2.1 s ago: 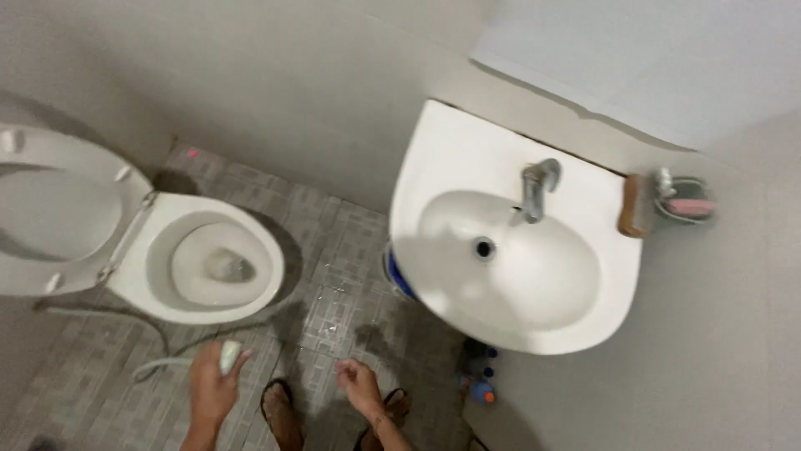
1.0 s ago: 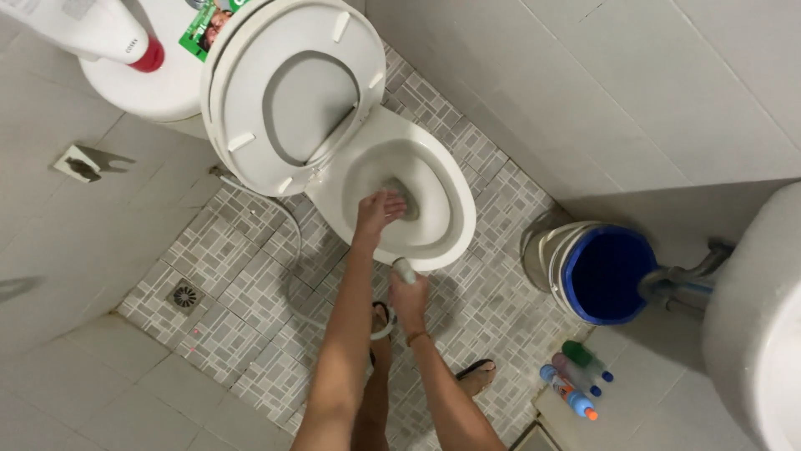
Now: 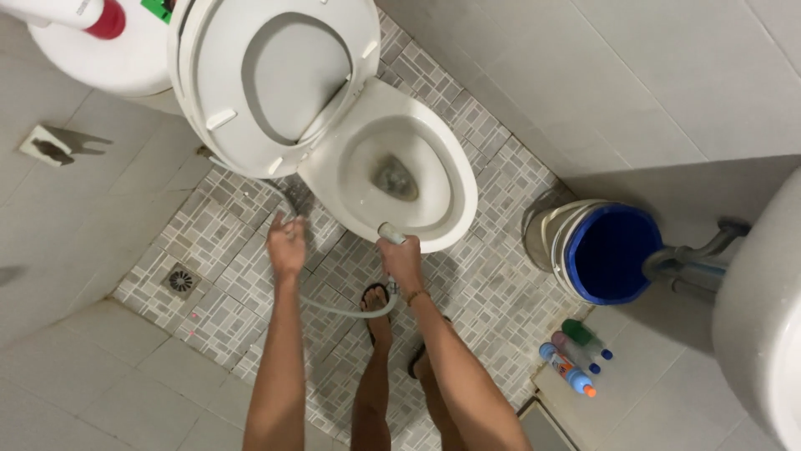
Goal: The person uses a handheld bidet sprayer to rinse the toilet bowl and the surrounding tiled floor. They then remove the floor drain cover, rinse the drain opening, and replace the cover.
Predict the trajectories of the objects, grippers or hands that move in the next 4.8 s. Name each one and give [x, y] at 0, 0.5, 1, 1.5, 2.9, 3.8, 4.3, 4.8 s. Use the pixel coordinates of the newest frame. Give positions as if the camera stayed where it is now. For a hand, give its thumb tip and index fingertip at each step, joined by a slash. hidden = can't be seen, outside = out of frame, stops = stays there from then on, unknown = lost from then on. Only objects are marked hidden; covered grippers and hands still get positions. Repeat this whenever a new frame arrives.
white handheld bidet sprayer with hose: [393, 237] [451, 206] [489, 245] [471, 247] [509, 291] [468, 280] [463, 262] [482, 258]
left hand: [299, 219]/[296, 216] [275, 311]/[278, 303] [312, 323]/[318, 313] [350, 347]/[355, 338] [497, 295]/[495, 288] [463, 310]/[455, 293] [458, 305]/[449, 282] [467, 301]/[454, 277]
right hand: [380, 240]/[383, 260] [435, 206]/[441, 222] [480, 238]/[481, 247] [450, 247]/[455, 258] [493, 281]/[494, 292] [446, 272]/[449, 285] [445, 256]/[452, 264] [463, 247]/[468, 260]

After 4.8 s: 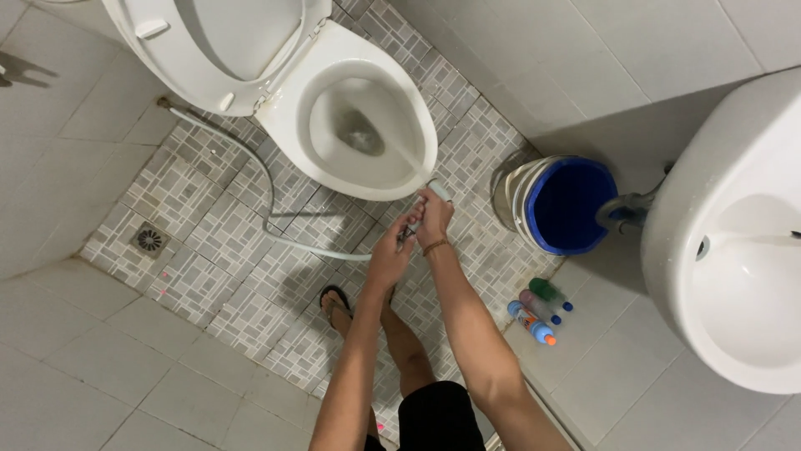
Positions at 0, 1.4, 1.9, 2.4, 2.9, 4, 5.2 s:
white handheld bidet sprayer with hose: [433, 198] [431, 207] [426, 192] [431, 212] [407, 217] [523, 207] [562, 96]
left hand: [415, 234]/[405, 216] [423, 246]/[412, 228] [414, 236]/[401, 216] [402, 241]/[396, 226] [375, 244]/[373, 238] [492, 243]/[474, 219] [518, 122]/[500, 118]
right hand: [417, 190]/[422, 203] [414, 207]/[420, 208] [408, 188]/[412, 200] [416, 204]/[413, 217] [391, 208]/[388, 224] [518, 177]/[511, 193] [538, 86]/[544, 102]

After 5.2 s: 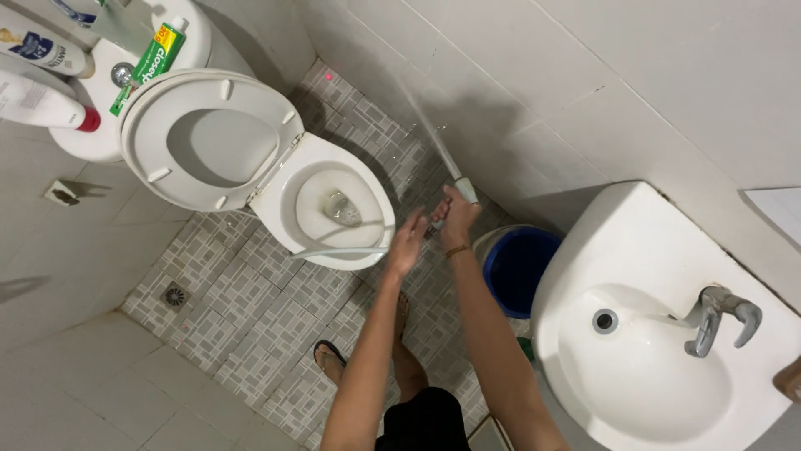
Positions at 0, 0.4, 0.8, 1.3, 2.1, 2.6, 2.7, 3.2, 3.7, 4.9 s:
white handheld bidet sprayer with hose: [462, 195] [485, 201] [478, 208] [445, 200] [483, 250] [476, 256] [481, 252] [471, 251] stops
left hand: [424, 217]/[420, 209] [419, 246]/[415, 235] [424, 236]/[418, 224] [333, 298]/[337, 289] [297, 373]/[302, 365] [297, 381]/[303, 376] [298, 380]/[304, 375] [299, 381]/[306, 374] [300, 385]/[308, 382] [306, 380]/[316, 375]
right hand: [442, 188]/[445, 201] [465, 192]/[470, 204] [457, 200]/[462, 213] [430, 197]/[436, 208] [468, 245]/[476, 252] [462, 250]/[474, 258] [466, 245]/[475, 253] [456, 245]/[471, 253] [463, 239]/[472, 248] [461, 241]/[468, 247]

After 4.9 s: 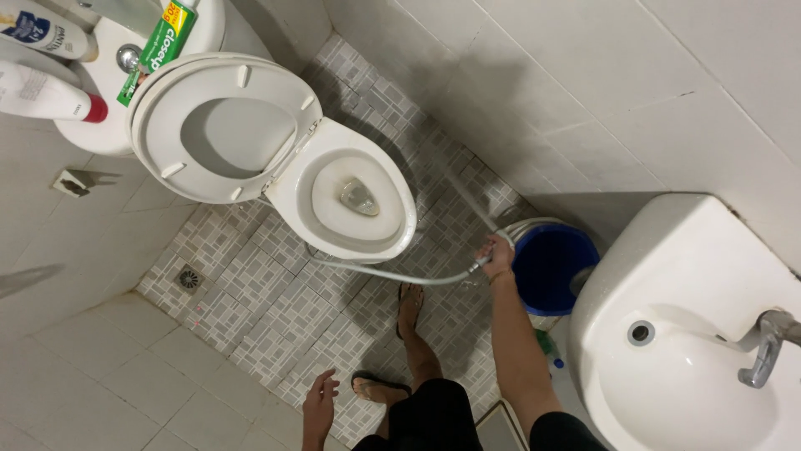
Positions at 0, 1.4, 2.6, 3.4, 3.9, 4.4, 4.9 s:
white handheld bidet sprayer with hose: [501, 244] [514, 254] [424, 367] [410, 371] [400, 367] [395, 372] [408, 363]
left hand: [327, 376]/[336, 371] [486, 283]/[483, 280] [402, 393]/[403, 386] [379, 403]/[383, 392] [375, 415]/[378, 401] [375, 412]/[371, 391] [388, 392]/[385, 384]
right hand: [486, 237]/[494, 244] [497, 246]/[504, 257] [421, 350]/[426, 358] [404, 354]/[409, 366] [393, 348]/[399, 358] [391, 353]/[399, 361] [404, 347]/[413, 355]

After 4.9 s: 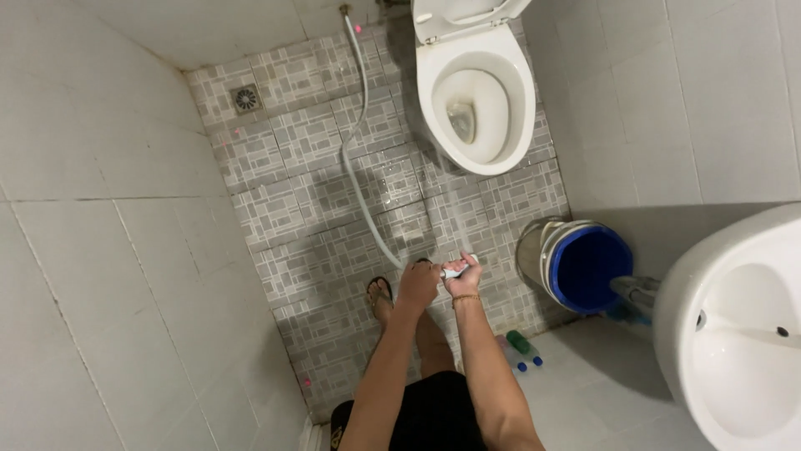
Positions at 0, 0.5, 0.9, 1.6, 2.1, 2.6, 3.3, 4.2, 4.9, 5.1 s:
white handheld bidet sprayer with hose: [463, 264] [445, 268] [456, 266] [493, 273] [639, 193] [662, 118] [660, 111] [633, 169] [637, 130] [635, 127]
left hand: [436, 278]/[434, 272] [430, 283]/[427, 273] [429, 282]/[427, 269] [453, 292]/[458, 278] [523, 217]/[524, 204] [486, 183]/[489, 182] [505, 167]/[507, 170] [489, 192]/[491, 192] [474, 210]/[475, 207] [473, 215]/[474, 212]
right hand: [459, 253]/[466, 263] [439, 254]/[450, 262] [452, 253]/[457, 266] [493, 257]/[497, 270] [627, 181]/[631, 193] [653, 109]/[664, 114] [652, 105]/[663, 109] [628, 159]/[633, 163] [626, 121]/[633, 126] [625, 118]/[631, 124]

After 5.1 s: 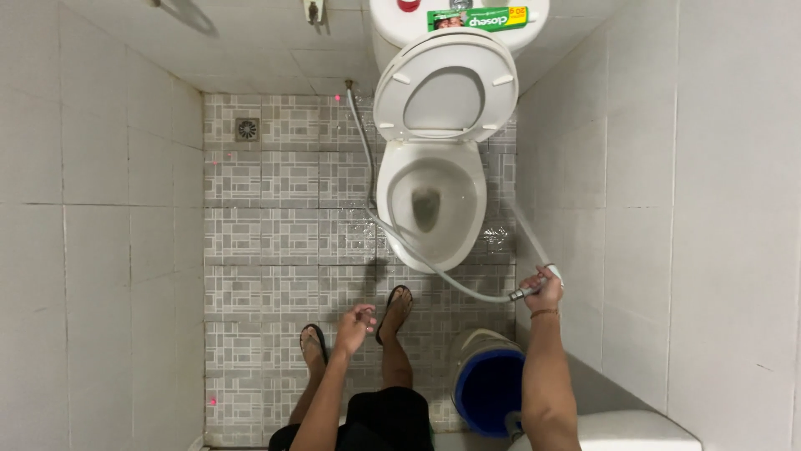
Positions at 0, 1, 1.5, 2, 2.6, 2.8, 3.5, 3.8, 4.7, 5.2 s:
white handheld bidet sprayer with hose: [547, 278] [366, 336] [297, 341] [367, 339] [376, 318] [364, 312] [331, 287] [292, 284] [346, 296] [349, 318]
left hand: [368, 312]/[374, 308] [225, 387]/[236, 381] [203, 443]/[215, 438] [232, 409]/[244, 402] [204, 417]/[216, 409] [208, 418]/[219, 411] [201, 417]/[215, 410] [200, 415]/[214, 408] [243, 329]/[255, 322] [257, 329]/[270, 324]
right hand: [540, 266]/[544, 274] [365, 333]/[368, 325] [293, 334]/[301, 335] [368, 330]/[369, 331] [365, 311]/[369, 320] [351, 306]/[356, 317] [317, 282]/[322, 287] [278, 281]/[282, 281] [339, 289]/[333, 305] [338, 311]/[327, 328]

